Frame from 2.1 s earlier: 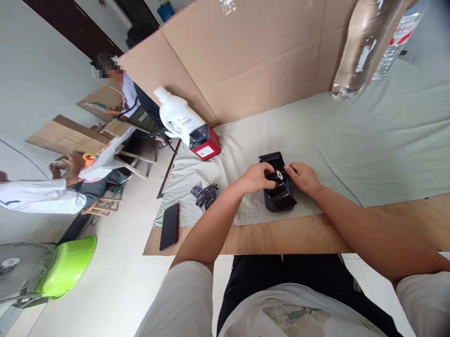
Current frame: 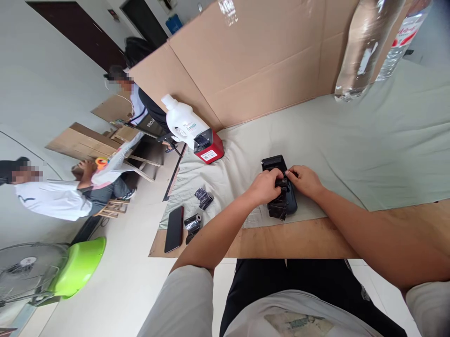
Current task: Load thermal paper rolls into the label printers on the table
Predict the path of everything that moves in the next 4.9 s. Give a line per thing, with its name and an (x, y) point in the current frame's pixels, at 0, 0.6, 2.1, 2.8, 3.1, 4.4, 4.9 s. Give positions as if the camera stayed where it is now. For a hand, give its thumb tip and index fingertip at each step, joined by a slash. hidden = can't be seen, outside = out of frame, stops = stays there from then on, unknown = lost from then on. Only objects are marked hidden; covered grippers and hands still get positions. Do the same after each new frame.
black label printer: (281, 190) (280, 188) (264, 187) (348, 109) (363, 106) stops
red and black label printer: (209, 147) (209, 147) (209, 147) (209, 147) (209, 147) (214, 146) (272, 172)
left hand: (277, 188)/(282, 180) (266, 176)/(267, 176) (256, 181)/(250, 174) (280, 196)/(283, 192) (281, 197)/(285, 193) (218, 143)/(196, 141) (277, 187)/(248, 161)
right hand: (286, 172)/(287, 177) (289, 164)/(283, 162) (274, 184)/(270, 178) (361, 101)/(352, 109) (379, 102)/(387, 101) (282, 191)/(279, 181) (294, 156)/(291, 145)

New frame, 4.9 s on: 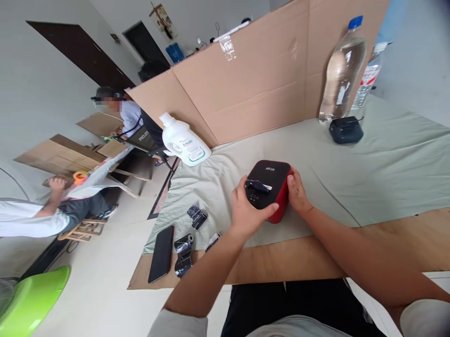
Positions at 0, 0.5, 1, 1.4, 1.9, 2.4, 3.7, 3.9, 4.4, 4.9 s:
red and black label printer: (269, 189) (279, 195) (278, 195) (279, 195) (279, 197) (278, 193) stops
paper roll with long black strip: hidden hidden hidden hidden (275, 184) (275, 184) (279, 200) (277, 195) (276, 193) (211, 214)
left hand: (275, 204)/(246, 178) (278, 219)/(258, 199) (261, 207)/(254, 186) (261, 208)/(258, 176) (260, 208)/(254, 176) (268, 198)/(257, 179) (276, 188)/(279, 191) (276, 196)/(279, 192) (275, 198)/(279, 194) (222, 222)/(229, 210)
right hand: (290, 174)/(285, 163) (293, 166)/(279, 168) (286, 189)/(282, 197) (280, 196)/(289, 204) (290, 183)/(284, 170) (293, 173)/(287, 164) (293, 171)/(289, 174) stops

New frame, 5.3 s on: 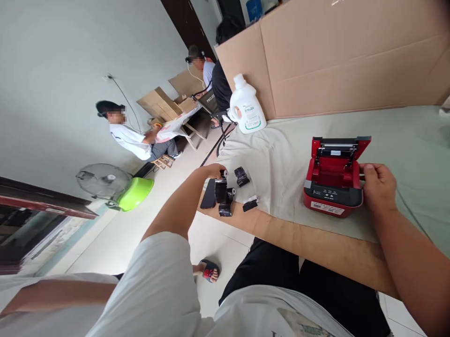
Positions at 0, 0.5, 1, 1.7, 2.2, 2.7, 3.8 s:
paper roll with black strip: (226, 203) (226, 203) (233, 199) (337, 179) (337, 180) (336, 179) (330, 191)
left hand: (221, 181)/(227, 176) (222, 185)/(230, 175) (234, 200)/(240, 194) (328, 179)/(337, 176) (328, 180)/(335, 178) (327, 179)/(337, 174) (336, 186)/(325, 162)
right hand: (363, 164)/(359, 168) (361, 166)/(358, 169) (362, 166)/(356, 169) (367, 163)/(359, 167) (364, 163)/(356, 169) (364, 164)/(357, 168) (383, 160)/(358, 149)

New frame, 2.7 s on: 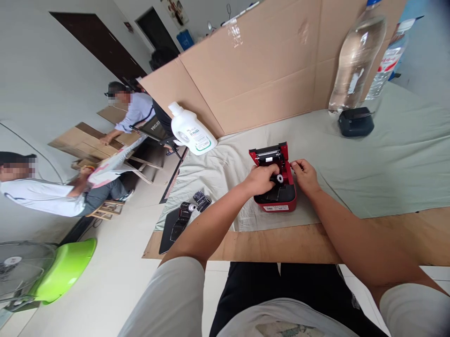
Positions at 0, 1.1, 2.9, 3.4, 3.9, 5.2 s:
black label printer: (356, 122) (356, 122) (356, 122) (356, 122) (356, 122) (331, 127)
red and black label printer: (275, 183) (276, 182) (278, 183) (215, 150) (208, 152) (207, 153)
paper roll with black strip: (276, 181) (273, 193) hidden hidden hidden hidden
left hand: (271, 182)/(278, 175) (277, 187)/(262, 169) (256, 182)/(258, 171) (204, 148)/(208, 147) (198, 150)/(194, 150) (274, 189)/(275, 187)
right hand: (292, 163)/(291, 166) (299, 158)/(286, 151) (294, 166)/(287, 167) (281, 173)/(279, 174) (276, 176)/(276, 177) (324, 135)/(338, 120)

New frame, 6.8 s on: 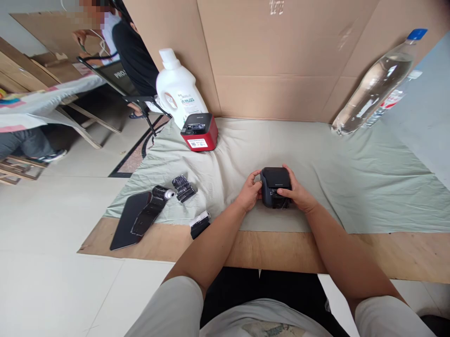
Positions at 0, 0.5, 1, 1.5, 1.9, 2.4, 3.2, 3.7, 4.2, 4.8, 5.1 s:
black label printer: (276, 187) (280, 197) stops
paper roll with black strip: hidden (284, 197) (281, 199) (282, 200) (234, 208) (178, 225) (216, 234) stops
white paper roll with short black strip: (200, 224) (200, 224) (200, 224) (200, 224) (200, 224) (200, 224) (254, 195) (286, 194) (288, 198) (287, 199) (286, 195)
left hand: (267, 179)/(263, 172) (269, 190)/(271, 185) (278, 190)/(279, 190) (283, 199)/(282, 195) (237, 198)/(241, 192) (178, 219)/(186, 204) (252, 188)/(253, 182) (283, 186)/(289, 187) (282, 192)/(288, 194) (280, 189)/(285, 189) (281, 187)/(287, 187)
right hand: (277, 189)/(282, 163) (299, 168)/(290, 183) (291, 169)/(286, 183) (290, 171)/(284, 181) (290, 171)/(289, 183) (289, 172)/(290, 183) (288, 170)/(284, 183) (285, 171)/(283, 183) (286, 170)/(284, 184) (287, 170)/(285, 184) (285, 175)/(282, 181)

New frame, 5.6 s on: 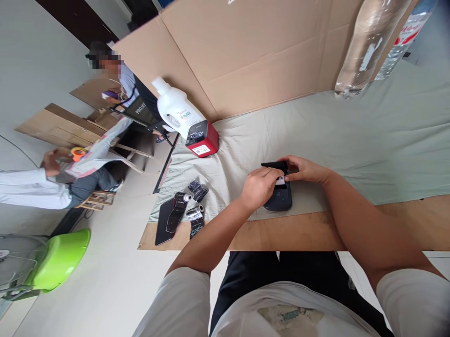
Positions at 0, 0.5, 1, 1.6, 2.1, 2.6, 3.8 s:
black label printer: (278, 188) (277, 189) (277, 190) (277, 191) (276, 194) (264, 181) (358, 105)
left hand: (275, 176)/(283, 176) (277, 195)/(285, 195) (283, 207)/(283, 202) (272, 180)/(266, 171) (272, 189)/(267, 174) (257, 176)/(251, 165) (268, 183)/(270, 183)
right hand: (283, 179)/(275, 163) (284, 178)/(272, 168) (274, 183)/(266, 171) (276, 186)/(272, 172) (274, 191)/(266, 175) (264, 175)/(266, 179) (359, 97)/(368, 99)

